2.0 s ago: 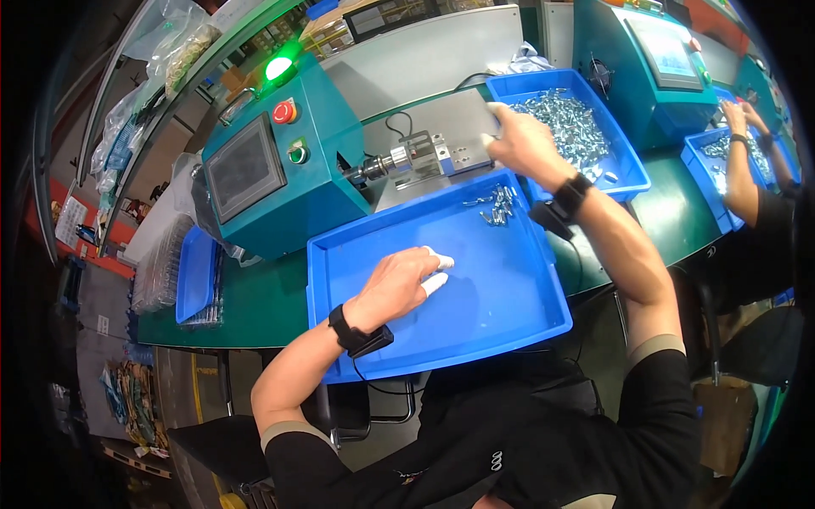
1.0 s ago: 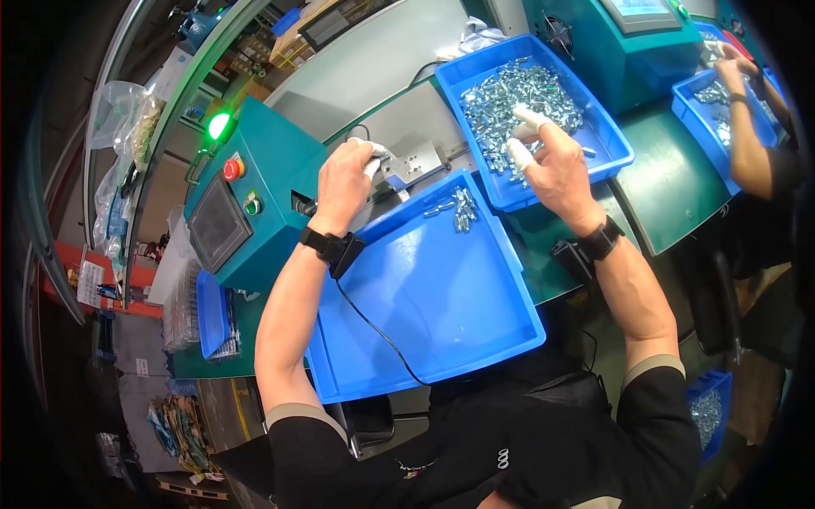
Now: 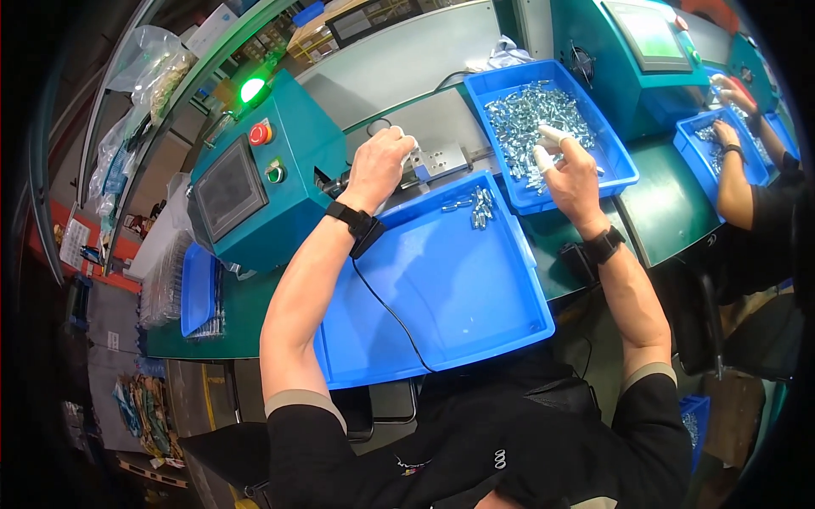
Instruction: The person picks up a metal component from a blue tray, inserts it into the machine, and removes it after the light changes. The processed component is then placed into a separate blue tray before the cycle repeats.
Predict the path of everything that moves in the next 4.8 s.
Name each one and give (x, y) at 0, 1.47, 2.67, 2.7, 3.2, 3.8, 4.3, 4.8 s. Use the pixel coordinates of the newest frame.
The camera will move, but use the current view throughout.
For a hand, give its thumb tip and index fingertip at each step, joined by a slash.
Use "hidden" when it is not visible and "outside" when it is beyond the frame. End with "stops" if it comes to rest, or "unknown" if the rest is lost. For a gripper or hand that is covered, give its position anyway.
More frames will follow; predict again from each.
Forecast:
sliding metal fixture block: (438, 163) (409, 169) (431, 160) stops
small silver metal component: (415, 151) hidden (416, 149) (415, 148) (476, 127) hidden hidden hidden
small silver metal component: hidden hidden hidden hidden hidden (449, 220) (410, 152) (412, 151)
left hand: (400, 152)/(409, 150) (396, 276)/(401, 260) (393, 299)/(398, 284) (395, 299)/(399, 284) (423, 283)/(427, 266) (445, 228)/(446, 218) (400, 153)/(405, 147) (396, 161)/(402, 155)
right hand: (540, 151)/(540, 128) (416, 184)/(411, 153) (416, 158)/(430, 126) (414, 157)/(426, 123) (472, 139)/(478, 110) (536, 145)/(550, 108) (535, 151)/(545, 116) (529, 154)/(536, 120)

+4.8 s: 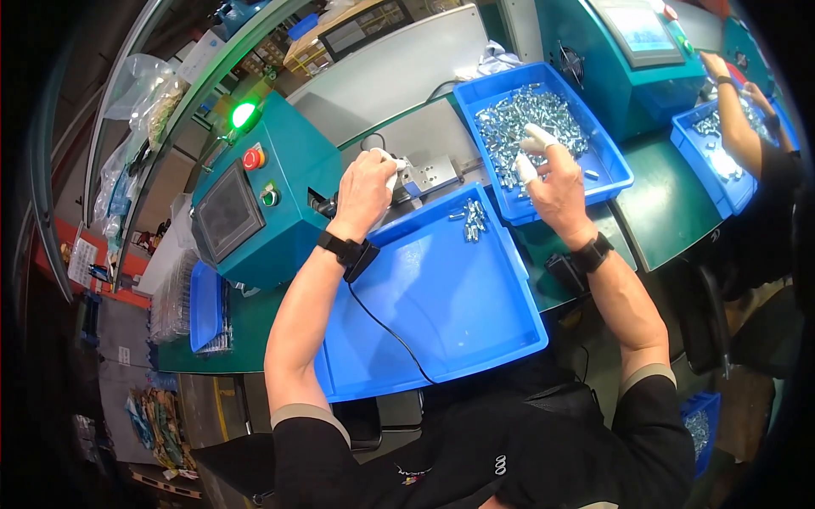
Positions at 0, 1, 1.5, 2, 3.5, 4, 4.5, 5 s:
sliding metal fixture block: (428, 177) (402, 183) (410, 184) (409, 182) (425, 176) stops
small silver metal component: hidden hidden hidden hidden (460, 219) (430, 202) (400, 168) (403, 168)
left hand: (387, 177)/(393, 171) (394, 291)/(397, 277) (394, 296)/(396, 282) (394, 304)/(395, 290) (448, 223)/(457, 215) (426, 209)/(430, 199) (387, 172)/(396, 165) (390, 173)/(400, 167)
right hand: (518, 163)/(524, 127) (404, 203)/(400, 170) (422, 183)/(425, 153) (419, 184)/(423, 153) (552, 135)/(564, 104) (556, 139)/(563, 110) stops

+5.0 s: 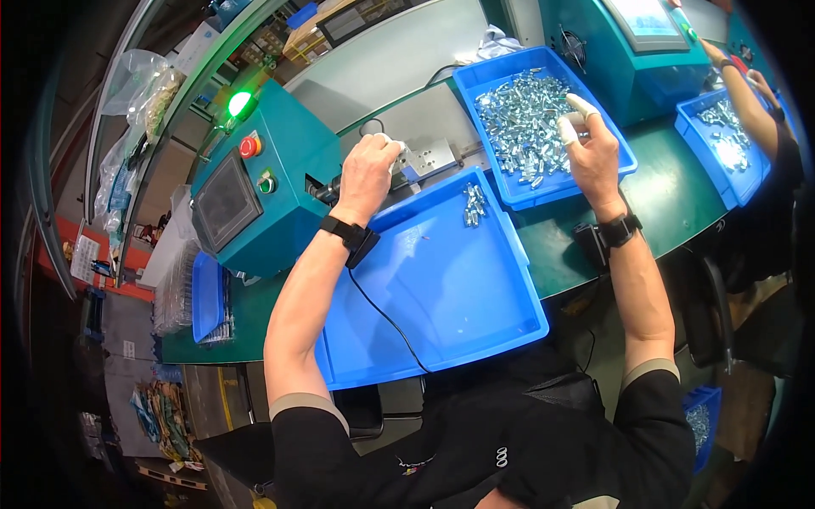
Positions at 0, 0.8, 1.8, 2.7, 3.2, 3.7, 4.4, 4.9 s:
sliding metal fixture block: (428, 160) (428, 160) (403, 168) (424, 160) stops
small silver metal component: (402, 151) hidden hidden (422, 142) (406, 132) hidden hidden hidden
small silver metal component: hidden hidden hidden hidden hidden (470, 213) (404, 150) (400, 151)
left hand: (389, 157)/(399, 150) (383, 204)/(392, 187) (368, 291)/(368, 277) (371, 304)/(371, 292) (405, 283)/(408, 269) (465, 224)/(460, 216) (394, 156)/(398, 148) (391, 155)/(396, 146)
right hand: (561, 121)/(566, 96) (455, 162)/(448, 130) (414, 179)/(413, 146) (408, 155)/(424, 125) (408, 143)/(414, 112) (537, 114)/(552, 84) (543, 129)/(547, 102) (543, 128)/(544, 105)

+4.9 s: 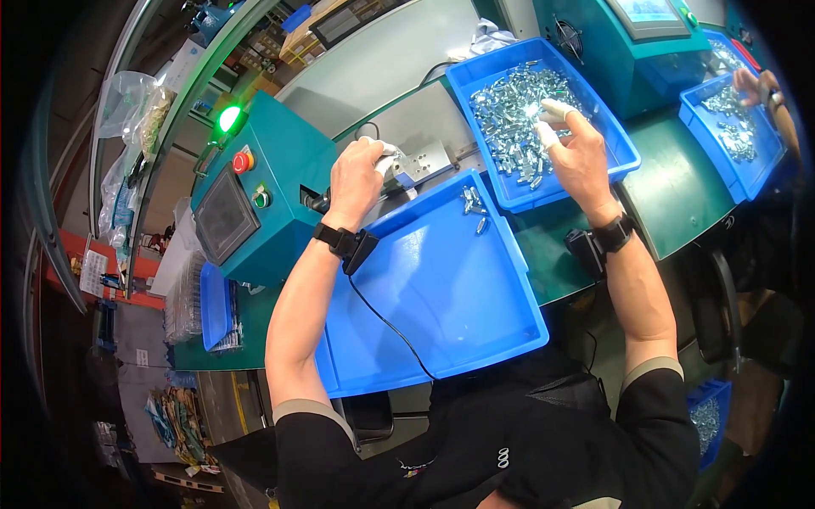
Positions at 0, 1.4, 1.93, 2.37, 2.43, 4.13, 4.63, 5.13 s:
sliding metal fixture block: (422, 164) (407, 169) (399, 172) (409, 164) (409, 165) (420, 162) stops
left hand: (386, 161)/(390, 151) (384, 290)/(384, 276) (383, 303)/(382, 288) (381, 304)/(376, 292) unknown
right hand: (540, 126)/(541, 101) (415, 192)/(403, 154) (411, 195)/(399, 157) (413, 176)/(416, 141) (414, 177)/(416, 145) unknown

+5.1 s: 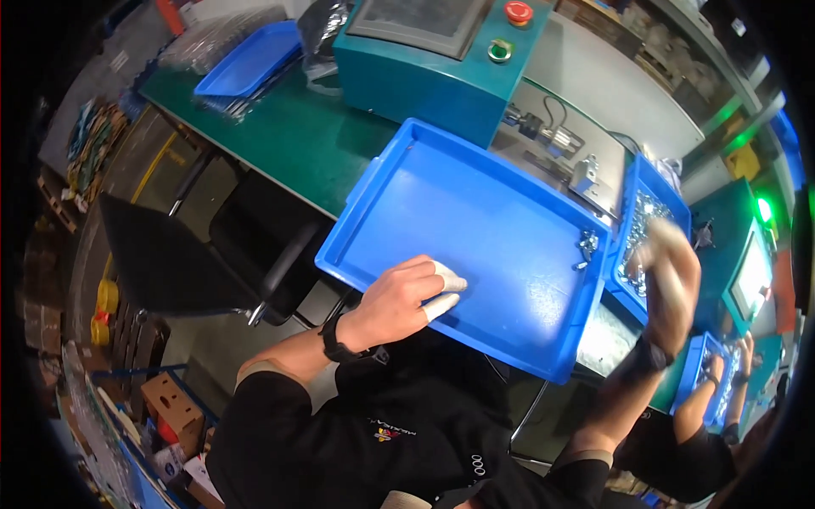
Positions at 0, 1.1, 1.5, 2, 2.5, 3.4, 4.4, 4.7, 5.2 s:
sliding metal fixture block: (592, 182) (592, 182) (592, 182) (592, 182) (592, 182) (592, 182) (565, 164) stops
small silver metal component: (579, 266) (579, 266) (579, 266) (569, 261) (579, 222) (579, 160) hidden hidden hidden
left hand: (451, 300)/(458, 288) (446, 308)/(456, 296) (526, 278)/(549, 271) (551, 262)/(563, 264) (569, 216)/(583, 220) (568, 153)/(577, 155) (496, 238)/(517, 230) (494, 245)/(515, 237) (494, 250)/(514, 241)
right hand: (662, 257)/(657, 236) (654, 215)/(672, 208) (645, 242)/(660, 231) (636, 245)/(650, 232) (631, 244)/(643, 231) (628, 242)/(638, 230) (565, 187)/(575, 156) stops

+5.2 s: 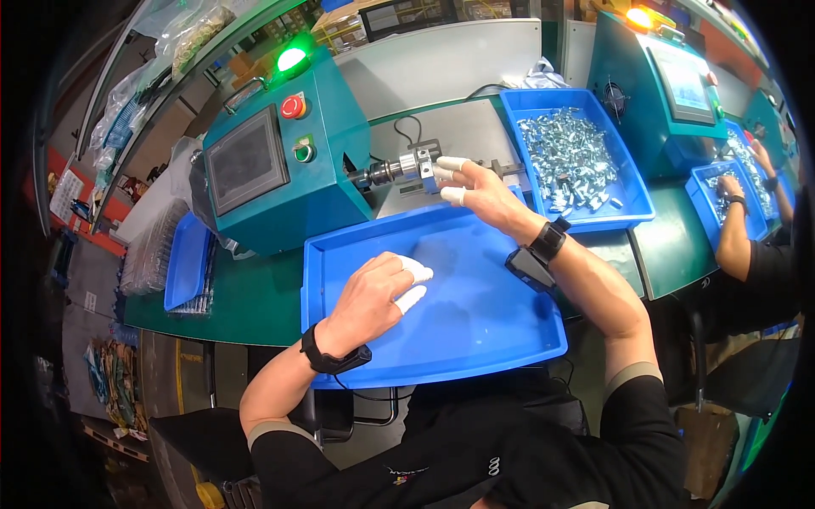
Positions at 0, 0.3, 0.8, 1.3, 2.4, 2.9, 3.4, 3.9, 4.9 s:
sliding metal fixture block: (434, 172) (436, 171) hidden hidden (460, 170) stops
small silver metal component: hidden hidden hidden (441, 145) (457, 131) hidden hidden hidden hidden
small silver metal component: hidden hidden hidden hidden hidden (504, 225) (495, 231) (447, 144) (436, 153)
left hand: (419, 294)/(427, 276) (416, 297)/(425, 280) (421, 296)/(433, 279) (444, 276)/(455, 259) (462, 260)/(467, 247) (494, 234)/(504, 223) (485, 237)/(495, 225) (445, 151)/(445, 142) (422, 156)/(432, 151)
right hand: (443, 193)/(437, 160) (445, 180)/(443, 154) (438, 151)/(450, 129) (434, 155)/(448, 142) (460, 138)/(460, 137) (558, 150)/(564, 131) (561, 163)/(564, 143) (551, 169)/(553, 152) (549, 169)/(550, 154)

